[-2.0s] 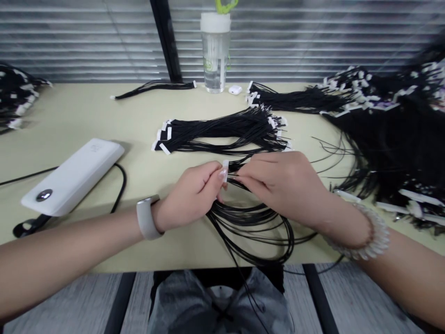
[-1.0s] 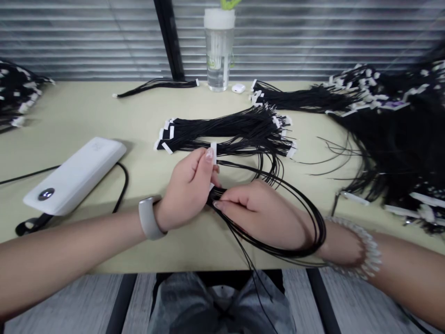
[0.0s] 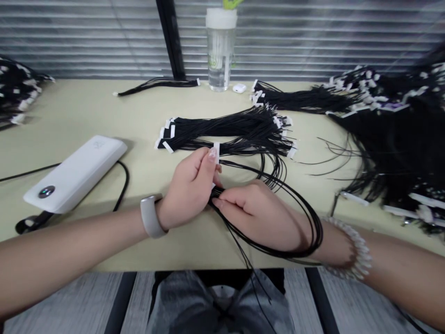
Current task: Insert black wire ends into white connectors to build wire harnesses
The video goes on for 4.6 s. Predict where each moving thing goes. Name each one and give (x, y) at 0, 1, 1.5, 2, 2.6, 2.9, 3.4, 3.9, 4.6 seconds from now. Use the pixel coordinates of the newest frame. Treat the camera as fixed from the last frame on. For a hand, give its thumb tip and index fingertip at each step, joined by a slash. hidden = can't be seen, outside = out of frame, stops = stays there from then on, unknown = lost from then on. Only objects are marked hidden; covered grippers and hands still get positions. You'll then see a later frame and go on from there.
black wire harness with white connectors: (264, 199) (256, 196) (257, 204) (257, 210) (260, 213) (255, 208) (258, 188) (259, 187) (260, 193)
left hand: (214, 150)/(216, 174) (211, 149)/(215, 173) (219, 156)/(219, 182) (222, 163)/(222, 187) (229, 169)/(225, 190) (225, 164)/(222, 187) (204, 141)/(209, 170) (204, 144)/(210, 171) (208, 147)/(214, 170)
right hand: (220, 200)/(241, 217) (363, 87)/(350, 67) (257, 163)/(264, 169) (247, 170)/(249, 180) (244, 170)/(249, 182) (247, 164)/(251, 170) (261, 172)/(312, 181) (235, 210)/(259, 225) (260, 193)/(264, 203)

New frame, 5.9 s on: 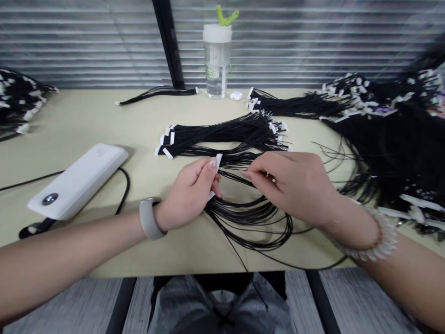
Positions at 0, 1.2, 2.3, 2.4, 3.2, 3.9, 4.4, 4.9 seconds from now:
black wire harness with white connectors: (250, 212) (250, 220) (258, 205) (259, 204) (259, 206) (252, 202) (251, 211) (252, 212)
left hand: (216, 160)/(218, 186) (227, 169)/(222, 193) (208, 154)/(212, 177) (208, 155)/(213, 176) (213, 157)/(216, 180) (214, 160)/(215, 184) (219, 166)/(220, 190) (221, 169)/(221, 191)
right hand: (252, 171)/(255, 176) (242, 183)/(247, 186) (232, 210)/(252, 227) (234, 213)/(253, 228) (257, 208)/(269, 215) (321, 115)/(319, 94) (247, 172)/(245, 179) (246, 172)/(244, 180)

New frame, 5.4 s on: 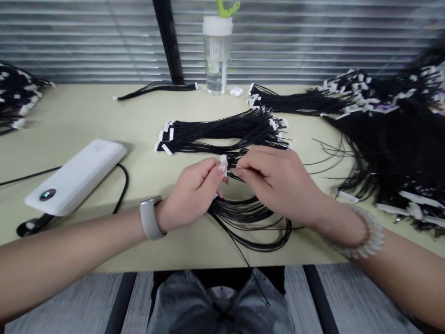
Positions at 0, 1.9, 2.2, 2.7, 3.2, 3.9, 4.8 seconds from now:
black wire harness with white connectors: (250, 212) (243, 173) (242, 174) (244, 176) (245, 178) (249, 191) (249, 202)
right hand: (242, 168)/(241, 177) (280, 203)/(281, 212) (275, 225)/(275, 249) (236, 214)/(233, 222) (277, 186)/(276, 190) (337, 110)/(315, 95) (248, 166)/(239, 166)

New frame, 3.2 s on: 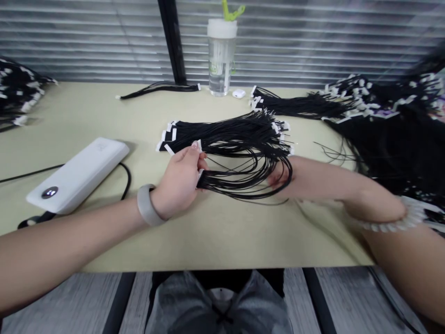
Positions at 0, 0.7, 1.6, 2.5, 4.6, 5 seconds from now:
black wire harness with white connectors: (248, 180) (252, 193) (252, 204) (251, 214) (247, 186) (248, 191)
left hand: (198, 142)/(204, 160) (207, 146)/(212, 171) (218, 158)/(219, 183) (223, 161)/(222, 186) (203, 142)/(210, 168) (210, 147)/(216, 170)
right hand: (279, 188)/(278, 193) (340, 115)/(318, 100) (251, 168)/(243, 168) (257, 176)/(256, 182) (292, 182)/(294, 188) (365, 93)/(364, 70)

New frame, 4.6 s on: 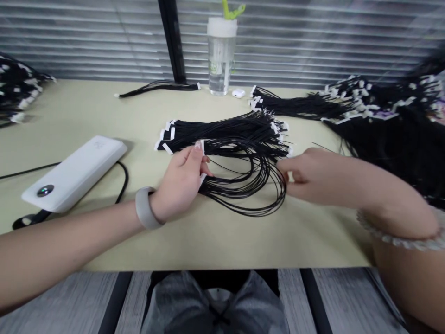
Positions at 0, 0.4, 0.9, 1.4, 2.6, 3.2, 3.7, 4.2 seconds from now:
black wire harness with white connectors: (245, 186) (245, 191) (244, 186) (247, 193) (251, 212) (249, 211) (250, 216) (251, 218)
left hand: (201, 141)/(207, 167) (208, 147)/(214, 169) (200, 142)/(206, 164) (208, 148)/(213, 171) (224, 165)/(222, 185) (224, 163)/(223, 183) (228, 166)/(224, 189) (230, 168)/(225, 189)
right hand: (290, 182)/(292, 188) (364, 93)/(363, 70) (293, 207)/(299, 207) (357, 87)/(360, 76) (254, 171)/(249, 176) (254, 171)/(239, 160) (251, 174)/(246, 180) (249, 172)/(253, 177)

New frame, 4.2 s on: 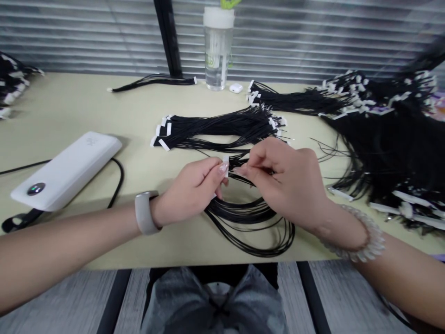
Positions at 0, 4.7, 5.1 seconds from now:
black wire harness with white connectors: (250, 213) (329, 52) (232, 157)
left hand: (229, 163)/(224, 185) (238, 91)/(197, 133) (199, 162)/(196, 156)
right hand: (248, 167)/(252, 172) (388, 50)/(367, 36) (260, 173)/(266, 162)

